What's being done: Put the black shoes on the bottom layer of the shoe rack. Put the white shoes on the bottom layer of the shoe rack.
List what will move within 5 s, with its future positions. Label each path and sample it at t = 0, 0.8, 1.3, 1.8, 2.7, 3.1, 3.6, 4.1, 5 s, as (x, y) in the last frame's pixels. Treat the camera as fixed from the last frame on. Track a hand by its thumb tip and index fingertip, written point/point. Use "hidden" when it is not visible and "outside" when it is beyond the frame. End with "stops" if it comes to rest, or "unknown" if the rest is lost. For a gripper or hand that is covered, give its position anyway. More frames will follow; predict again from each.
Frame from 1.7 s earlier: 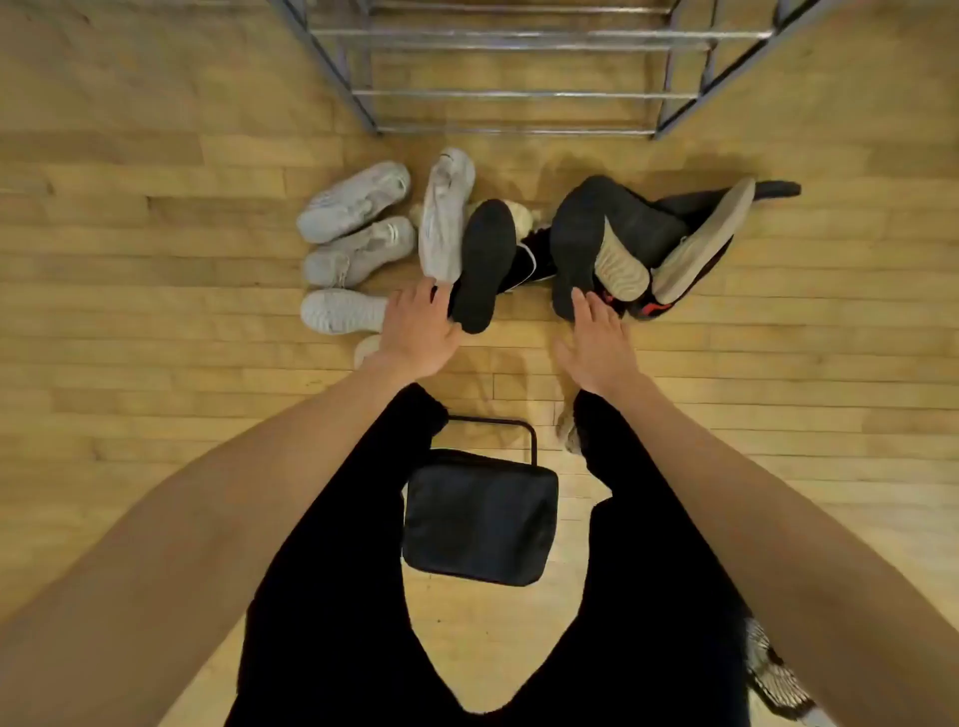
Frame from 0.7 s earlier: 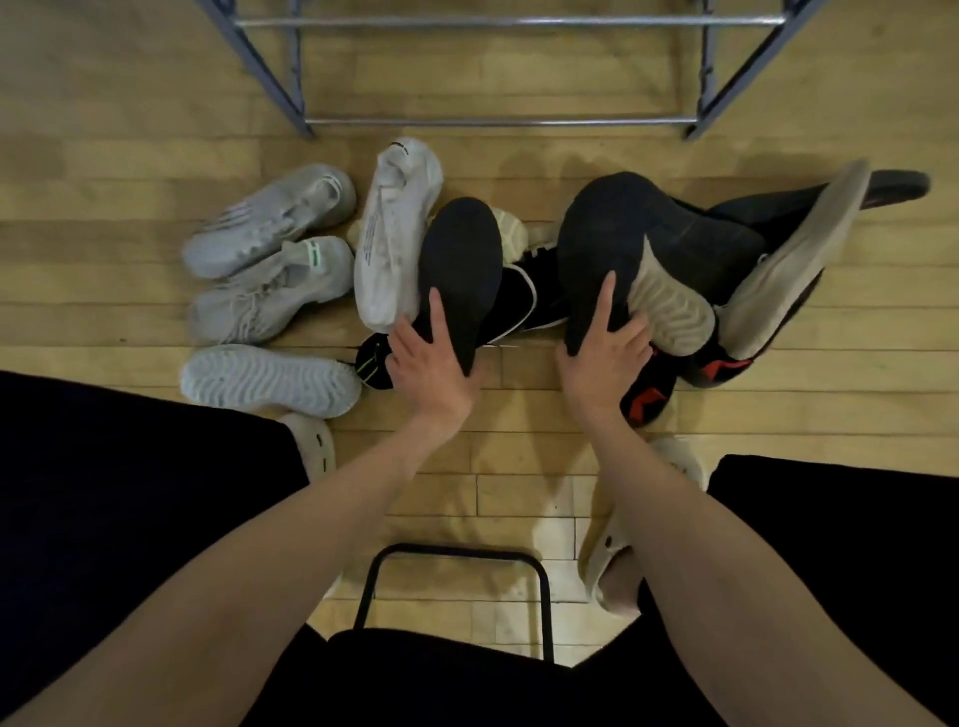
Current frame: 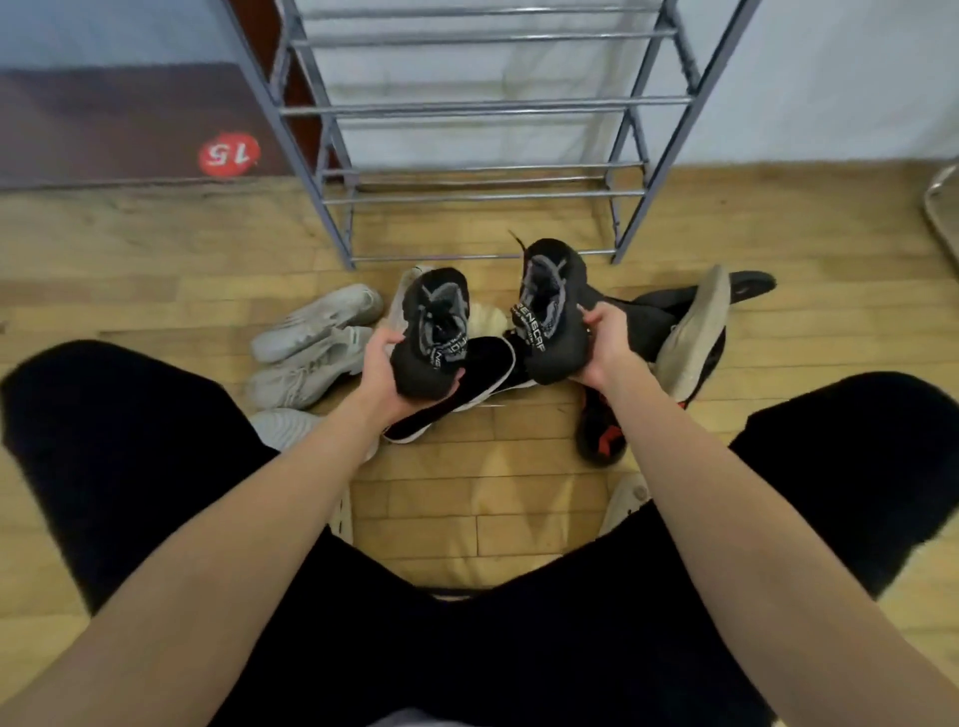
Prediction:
black sneaker with gray trim and lettering: (435, 333) (383, 290) (376, 235) (387, 208) (383, 223) stops
black sneaker with gray trim and lettering: (551, 310) (504, 285) (447, 229) (431, 206) (434, 218) stops
white sneaker with green heel tab: (316, 322) (316, 322) (316, 322) (316, 322) (316, 322) (316, 322) (307, 293) (352, 259) (534, 263)
white sneaker with green heel tab: (307, 372) (307, 372) (307, 372) (307, 372) (307, 372) (307, 372) (275, 342) (277, 341) (413, 292)
left hand: (411, 338)/(440, 339) (388, 286)/(392, 292) (374, 257)/(377, 255) (386, 237)/(389, 232) (316, 295)/(313, 293) (333, 333)/(318, 354) (340, 339)/(333, 347) (339, 341)/(335, 338) (406, 325)/(432, 316)
right hand: (577, 319)/(562, 308) (503, 286)/(509, 291) (461, 241)/(457, 242) (445, 219)/(444, 217) (396, 277)/(394, 253) (367, 327)/(344, 289) (357, 306)/(331, 272) (388, 287)/(389, 281) (530, 284)/(536, 284)

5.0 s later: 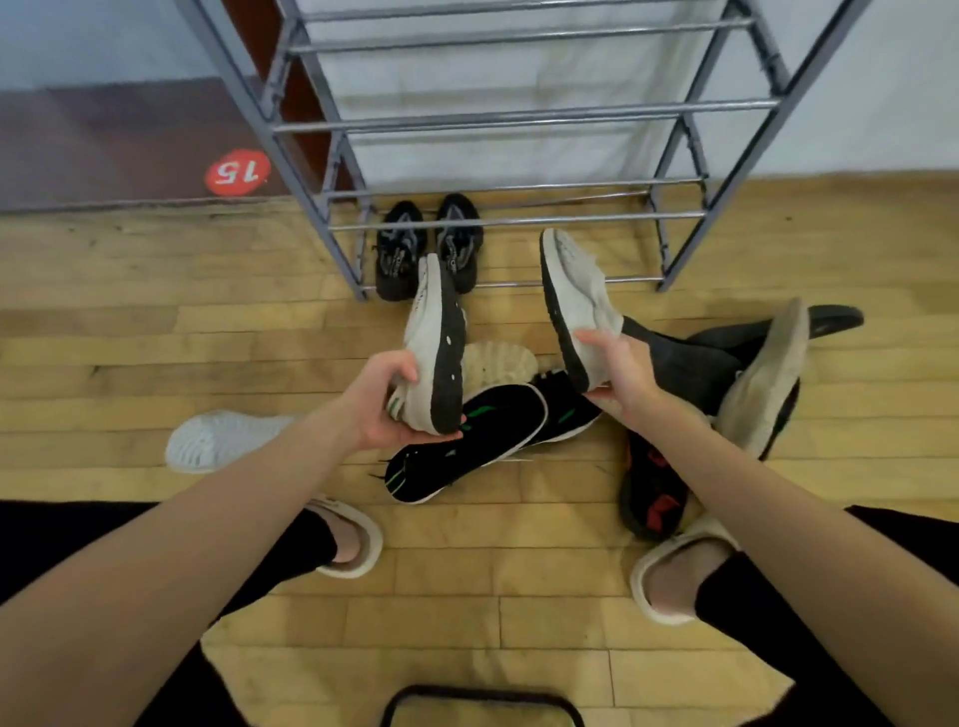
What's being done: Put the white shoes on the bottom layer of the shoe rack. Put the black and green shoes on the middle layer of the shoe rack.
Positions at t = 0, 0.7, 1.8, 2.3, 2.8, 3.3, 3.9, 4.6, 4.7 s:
white sneaker with green heel tab: (578, 307) (629, 236) (636, 222) (630, 235) stops
white sneaker with green heel tab: (432, 345) (558, 249) (569, 228) (562, 243) stops
black and green sneaker: (468, 442) (468, 442) (468, 442) (468, 442) (468, 442) (491, 440) (428, 417) (386, 424) (387, 421)
black and green sneaker: (563, 406) (563, 406) (563, 406) (563, 406) (563, 406) (563, 406) (563, 406) (532, 418) (536, 427)
left hand: (421, 388)/(454, 371) (574, 280)/(549, 283) (568, 288)/(549, 278) (481, 343)/(476, 321) (429, 438)/(406, 399) (463, 503)/(421, 464) (410, 458)/(414, 459) (374, 461)/(378, 457) (373, 458)/(372, 458)
right hand: (574, 333)/(580, 332) (626, 267)/(636, 264) (621, 302)/(639, 260) (585, 354)/(601, 323) (519, 405)/(553, 395) (555, 387)/(555, 404) (526, 421)/(546, 420) (465, 412)/(556, 425) (474, 426)/(558, 429)

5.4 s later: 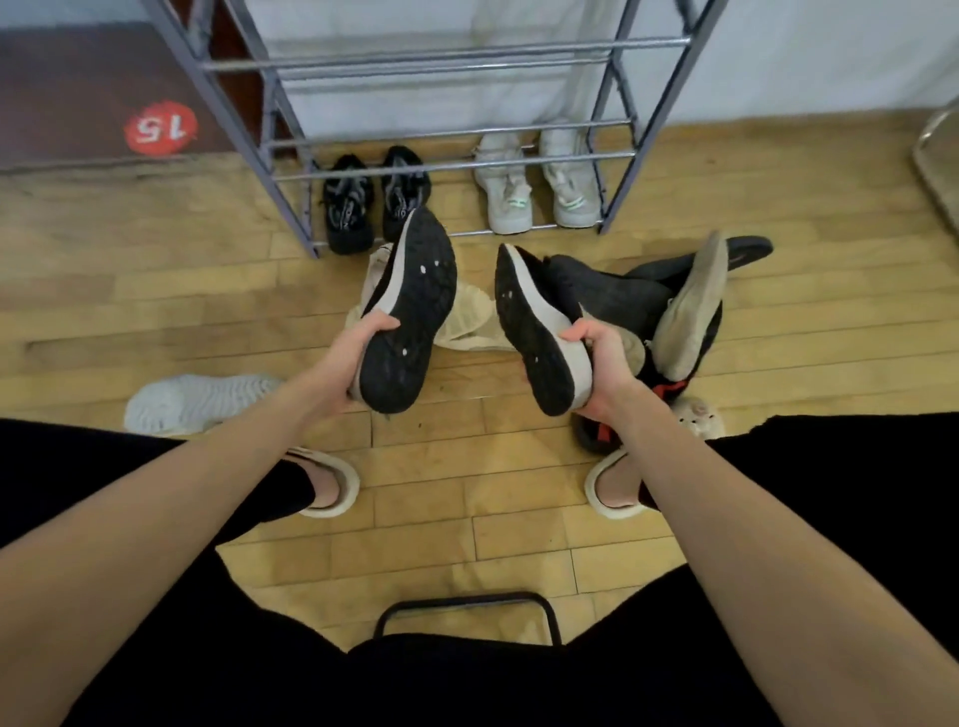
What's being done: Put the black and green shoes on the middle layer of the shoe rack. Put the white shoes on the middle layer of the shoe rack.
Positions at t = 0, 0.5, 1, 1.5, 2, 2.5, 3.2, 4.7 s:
black and green sneaker: (406, 310) (459, 176) (486, 101) (505, 97) (491, 126) stops
black and green sneaker: (541, 327) (642, 187) (602, 112) (584, 92) (591, 109) stops
white sneaker with ribbed white sole: (378, 273) (378, 273) (378, 273) (378, 273) (378, 273) (391, 293) (359, 286) (321, 310)
white sneaker with ribbed white sole: (199, 403) (199, 403) (199, 403) (199, 403) (199, 403) (199, 403) (199, 403) (213, 373)
left hand: (403, 322)/(409, 332) (468, 176)/(453, 213) (512, 122)/(462, 139) (522, 132)/(480, 125) (472, 235)/(457, 194) (420, 353)/(359, 325) (338, 326)/(347, 316) (245, 346)/(251, 372)
right hand: (560, 337)/(532, 341) (618, 197)/(657, 178) (583, 132)/(620, 111) (568, 132)/(606, 102) (560, 251)/(575, 202) (538, 356)/(551, 310) (453, 336)/(438, 276) (374, 337)/(387, 322)

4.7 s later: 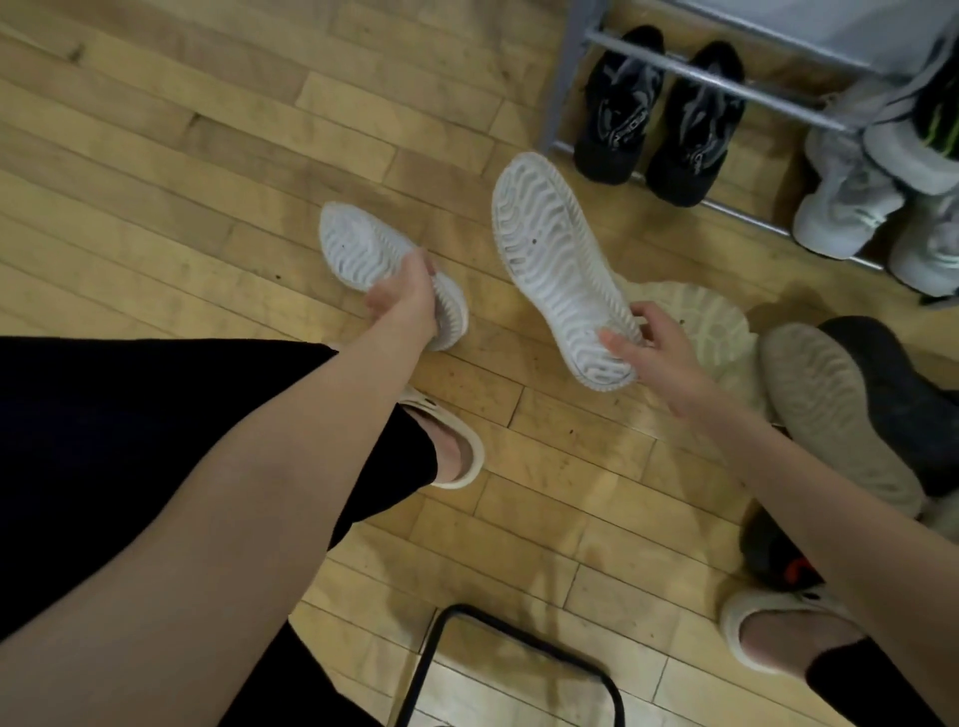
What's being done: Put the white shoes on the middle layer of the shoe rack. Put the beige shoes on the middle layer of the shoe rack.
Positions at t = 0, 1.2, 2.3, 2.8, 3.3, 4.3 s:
white sneaker with ribbed white sole: (565, 271) outside outside (840, 101) stops
white sneaker with ribbed white sole: (390, 274) (883, 129) outside (781, 87) stops
chunky beige sneaker with lettering: (686, 322) (686, 322) (686, 322) (686, 322) (654, 314) (592, 320)
chunky beige sneaker with lettering: (737, 378) (737, 378) (737, 378) (737, 378) (737, 378) (695, 345)
left hand: (440, 261)/(424, 285) (687, 141)/(715, 133) (651, 13)/(661, 40) (637, 273)/(626, 246) (601, 342)/(643, 279) (584, 367)/(548, 303)
right hand: (599, 329)/(615, 310) (933, 235)/outside (762, 168)/(809, 76) (800, 350)/(808, 293) (751, 423)/(772, 366) (690, 375)/(708, 305)

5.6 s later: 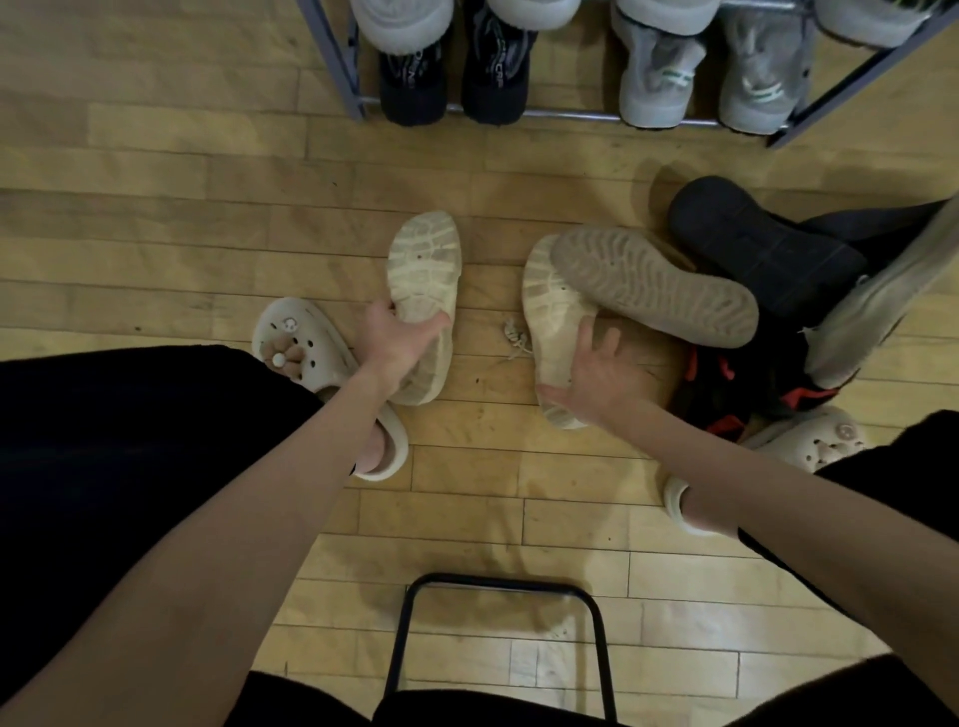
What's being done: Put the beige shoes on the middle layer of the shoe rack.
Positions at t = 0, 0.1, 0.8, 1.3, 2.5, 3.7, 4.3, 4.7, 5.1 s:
chunky beige sneaker with lettering: (421, 306) (421, 310) (406, 229) outside outside hidden outside stops
chunky beige sneaker with lettering: (557, 330) (557, 329) (656, 299) outside outside hidden hidden outside outside
beige knit sneaker with yellow stripe: (655, 286) (655, 286) (655, 286) (655, 286) (655, 286) (649, 283) (651, 259) (665, 255) (655, 263)
left hand: (451, 313)/(419, 308) (450, 315)/(418, 311) (401, 188)/(453, 214) outside outside (621, 298)/(624, 256) (620, 258)/(597, 204) (670, 208)/(646, 233) (676, 227)/(661, 241)
right hand: (535, 391)/(588, 320) (518, 394)/(584, 315) (621, 312)/(601, 291) outside outside (698, 350)/(716, 273) (696, 312)/(706, 265) (736, 325)/(698, 297) (780, 317)/(759, 289)

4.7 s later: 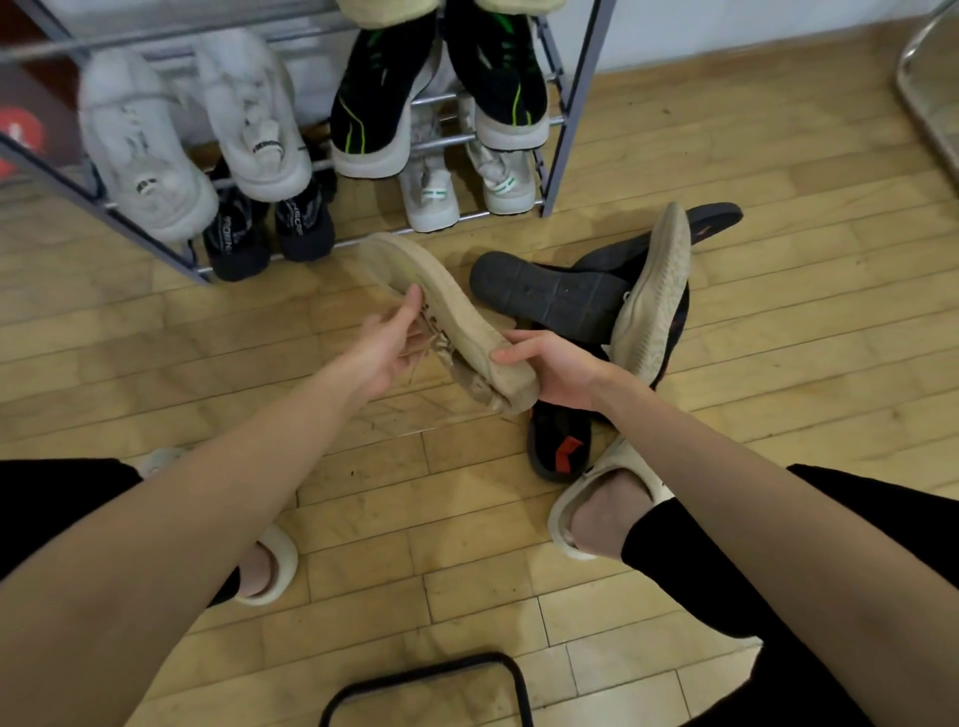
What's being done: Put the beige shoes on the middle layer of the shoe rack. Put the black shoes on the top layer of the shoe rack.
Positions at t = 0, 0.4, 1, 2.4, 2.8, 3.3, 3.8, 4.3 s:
beige knit sneaker with yellow stripe: (450, 322) (456, 329) (474, 350) (2, 162) (43, 53) outside outside outside
beige knit sneaker with yellow stripe: (650, 294) (650, 294) (658, 282) (136, 53) outside outside outside outside
left hand: (423, 290)/(421, 311) (438, 301)/(440, 313) (468, 315)/(461, 321) outside outside outside outside (360, 306)/(368, 280)
right hand: (490, 364)/(466, 349) (547, 344)/(530, 327) (614, 362)/(673, 317) (290, 77)/(256, 85) outside outside (254, 109)/(264, 59) (553, 322)/(569, 311)

